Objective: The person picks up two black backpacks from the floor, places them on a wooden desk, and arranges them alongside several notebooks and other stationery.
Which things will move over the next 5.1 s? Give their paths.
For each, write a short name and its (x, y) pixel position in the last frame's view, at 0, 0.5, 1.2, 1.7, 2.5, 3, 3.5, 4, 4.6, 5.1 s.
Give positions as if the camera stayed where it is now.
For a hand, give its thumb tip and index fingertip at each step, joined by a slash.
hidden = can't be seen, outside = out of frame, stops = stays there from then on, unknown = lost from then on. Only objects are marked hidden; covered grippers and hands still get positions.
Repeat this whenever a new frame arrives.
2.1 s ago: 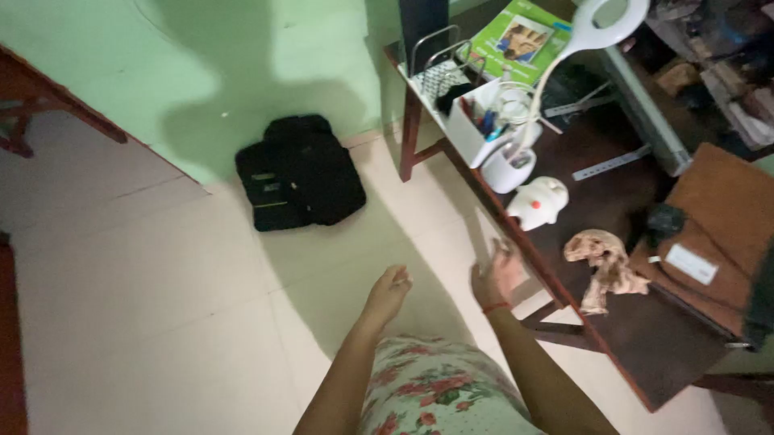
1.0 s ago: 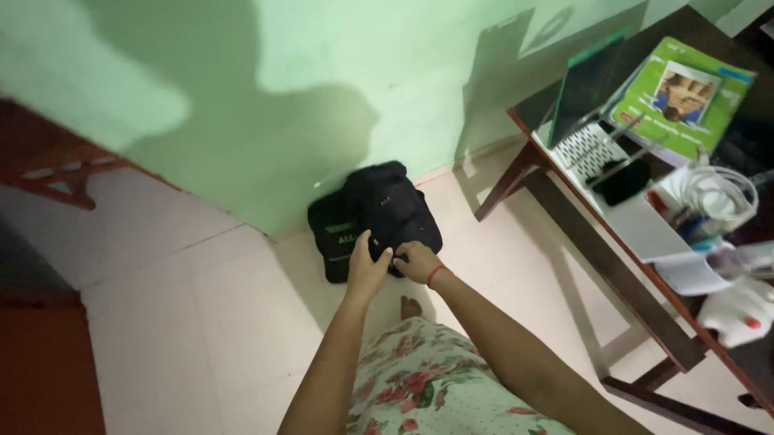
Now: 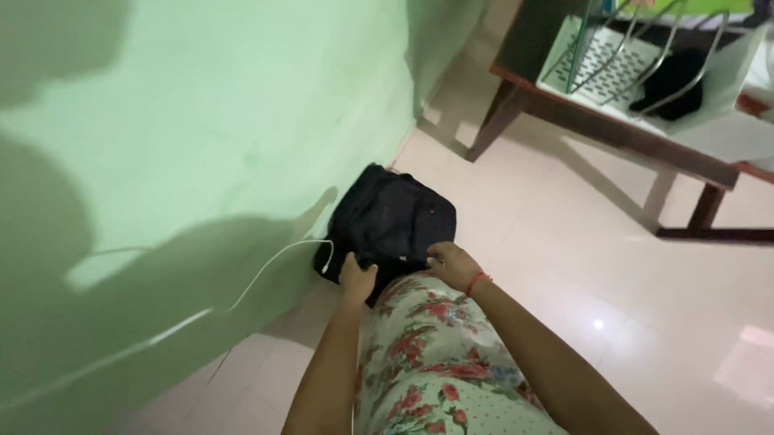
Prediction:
black backpack with small red tag: (399, 226) (399, 226) (414, 243) (461, 261) (527, 403) outside outside outside outside outside
left hand: (375, 264)/(351, 251) (372, 251)/(350, 239) (389, 233)/(373, 222) (478, 286)/(475, 286) (648, 348)/(631, 335) (595, 394)/(605, 363) outside outside outside outside
right hand: (429, 260)/(430, 251) (435, 270)/(435, 261) (444, 269)/(445, 254) (458, 331)/(502, 288) outside outside outside outside outside outside

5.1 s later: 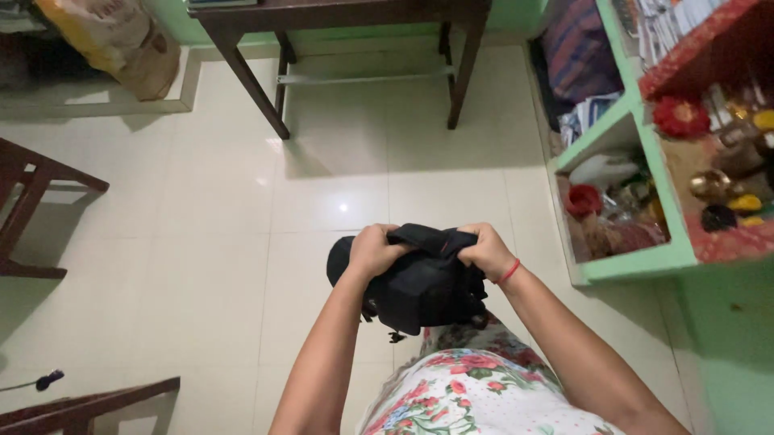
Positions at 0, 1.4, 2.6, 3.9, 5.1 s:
black backpack with small red tag: (414, 278) outside (337, 71) (327, 54) (328, 64)
left hand: (413, 249)/(406, 239) outside outside/(211, 2) (225, 36)/outside (258, 77)/(232, 51)
right hand: (464, 260)/(451, 253) outside (390, 221)/(382, 212) (385, 117)/(396, 83) (337, 171)/(298, 207)

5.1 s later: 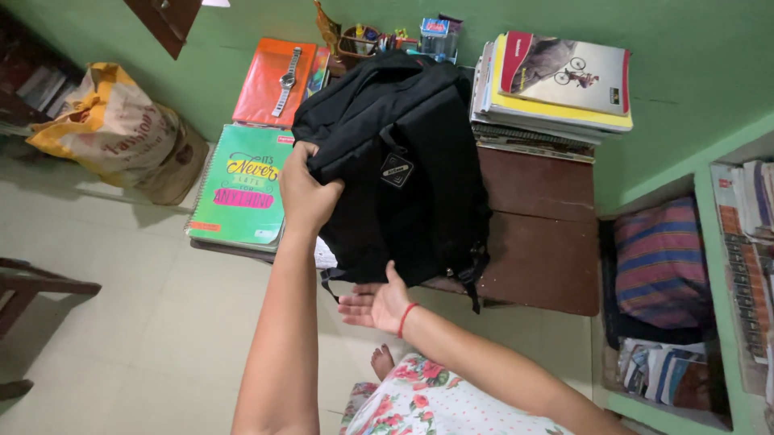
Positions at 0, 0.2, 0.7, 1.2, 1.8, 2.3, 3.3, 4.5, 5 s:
black backpack with small red tag: (397, 169) (392, 169) (386, 198) (389, 206) (373, 200) (344, 199) (358, 201) (391, 158) (436, 246)
left hand: (335, 179)/(317, 159) (331, 183)/(311, 162) (331, 242)/(316, 222) (284, 224)/(302, 196) (332, 245)/(235, 225) (303, 197)/(275, 163) (253, 236)/(254, 217) (283, 169)/(308, 170) (330, 211)/(339, 215)
right hand: (393, 258)/(351, 291) (402, 254)/(375, 275) (484, 258)/(494, 254) (473, 143)/(454, 134) (479, 149)/(465, 136) (455, 168)/(433, 153) (408, 118)/(410, 103) (497, 136)/(562, 90) (609, 218)/(568, 212)

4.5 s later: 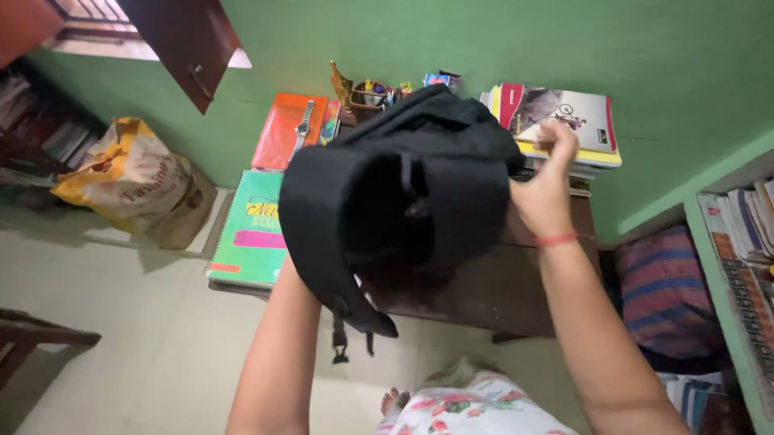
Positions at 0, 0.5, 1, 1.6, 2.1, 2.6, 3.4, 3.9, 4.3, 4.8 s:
black backpack with small red tag: (399, 187) (439, 270) (441, 276) (442, 289) (415, 270) (375, 248) (370, 268) (369, 266) (373, 270) (371, 256)
left hand: (301, 198)/(323, 199) (339, 238)/(346, 241) (378, 252)/(387, 259) (371, 270)/(372, 267) (343, 232)/(343, 223) (320, 194)/(318, 183) (323, 242)/(317, 239) (320, 242)/(314, 227) (325, 247)/(312, 235) (330, 241)/(298, 226)
right hand: (492, 167)/(546, 129) (596, 238)/(560, 234) (538, 288)/(558, 287) (496, 238)/(492, 238) (473, 238)/(468, 229) (436, 240)/(439, 227) (423, 254)/(432, 252) (427, 256)/(429, 251) (431, 256)/(431, 250) (442, 262)/(442, 269)

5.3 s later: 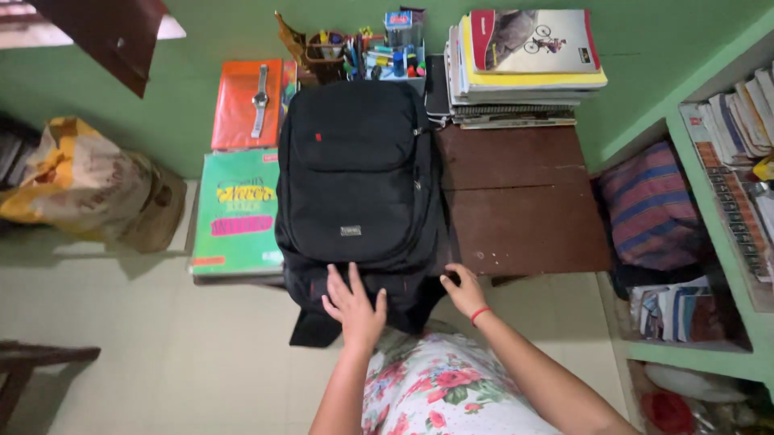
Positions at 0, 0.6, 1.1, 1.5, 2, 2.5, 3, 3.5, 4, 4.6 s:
black backpack with small red tag: (359, 193) (388, 150) (410, 137) (414, 133) (412, 146) (412, 158) (394, 181) (367, 214) stops
left hand: (383, 290)/(349, 263) (406, 270)/(416, 233) (417, 245)/(431, 209) (430, 233)/(441, 206) (442, 242)/(434, 207) (457, 245)/(431, 222) (426, 251)/(412, 234) (384, 264)/(366, 247) (382, 280)/(368, 262) (381, 293)/(370, 281)
right hand: (442, 276)/(447, 266) (436, 292)/(436, 276) (458, 250)/(455, 257) (464, 249)/(456, 261) (466, 266)/(469, 271) (475, 266)/(487, 248) (475, 253)/(495, 234) (426, 254)/(417, 247) (447, 247)/(438, 242) (451, 230)/(448, 231)

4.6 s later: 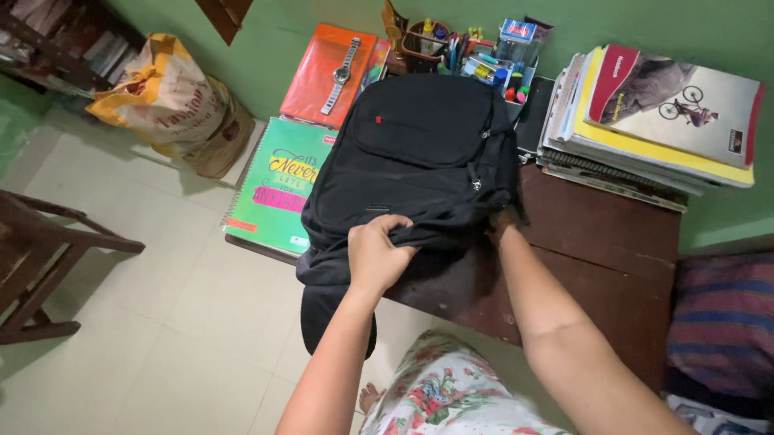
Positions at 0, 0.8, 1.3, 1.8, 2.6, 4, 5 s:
black backpack with small red tag: (414, 169) (449, 155) (469, 142) (470, 149) (470, 182) (435, 217) (440, 201)
left hand: (417, 239)/(408, 225) (464, 301)/(466, 250) (434, 276)/(424, 254) (383, 288)/(377, 291) (377, 298)/(387, 296) (361, 273)/(352, 246) (375, 195)/(386, 193)
right hand: (491, 204)/(486, 205) (539, 210)/(529, 215) (517, 226)/(552, 211) (411, 249)/(409, 228) (378, 239)/(388, 227) (387, 233)/(403, 228) (382, 211)/(394, 207)

